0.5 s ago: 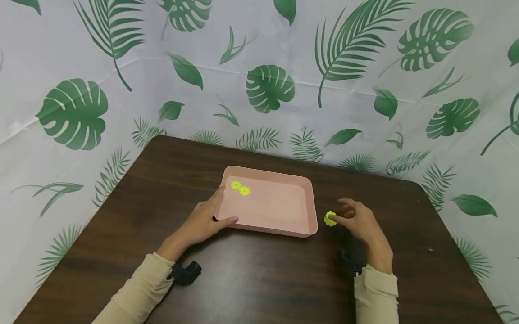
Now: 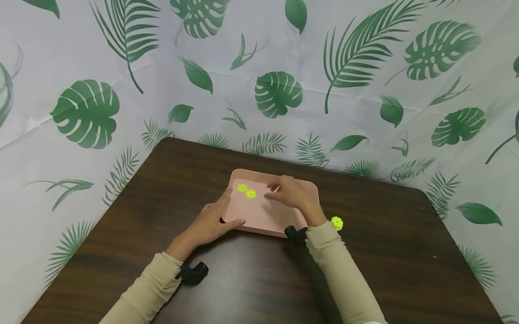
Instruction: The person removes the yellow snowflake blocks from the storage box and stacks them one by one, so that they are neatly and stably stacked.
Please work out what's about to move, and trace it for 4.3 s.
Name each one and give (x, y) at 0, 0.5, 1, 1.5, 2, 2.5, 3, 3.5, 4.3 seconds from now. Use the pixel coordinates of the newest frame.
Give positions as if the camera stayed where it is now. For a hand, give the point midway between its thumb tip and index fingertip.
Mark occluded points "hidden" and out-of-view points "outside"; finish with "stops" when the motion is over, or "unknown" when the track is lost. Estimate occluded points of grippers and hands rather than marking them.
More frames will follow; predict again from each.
yellow snowflake block: (251, 193) (254, 195) (262, 198) (305, 185) (340, 216) (339, 219) stops
yellow snowflake block: (242, 188) (242, 188) (242, 188) (242, 188) (242, 188) (242, 188) (242, 188) (243, 190) (252, 196)
right hand: (270, 192) (253, 198) (262, 200) (304, 190) (340, 215) (339, 219) (303, 195) (244, 191) (257, 194)

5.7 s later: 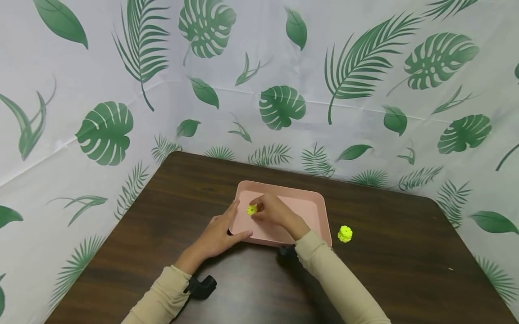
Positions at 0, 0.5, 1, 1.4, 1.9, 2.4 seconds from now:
yellow snowflake block: (252, 210) (313, 195) (351, 223) (348, 228) stops
right hand: (254, 211) (311, 200) (351, 224) (349, 228) (348, 228) (355, 212)

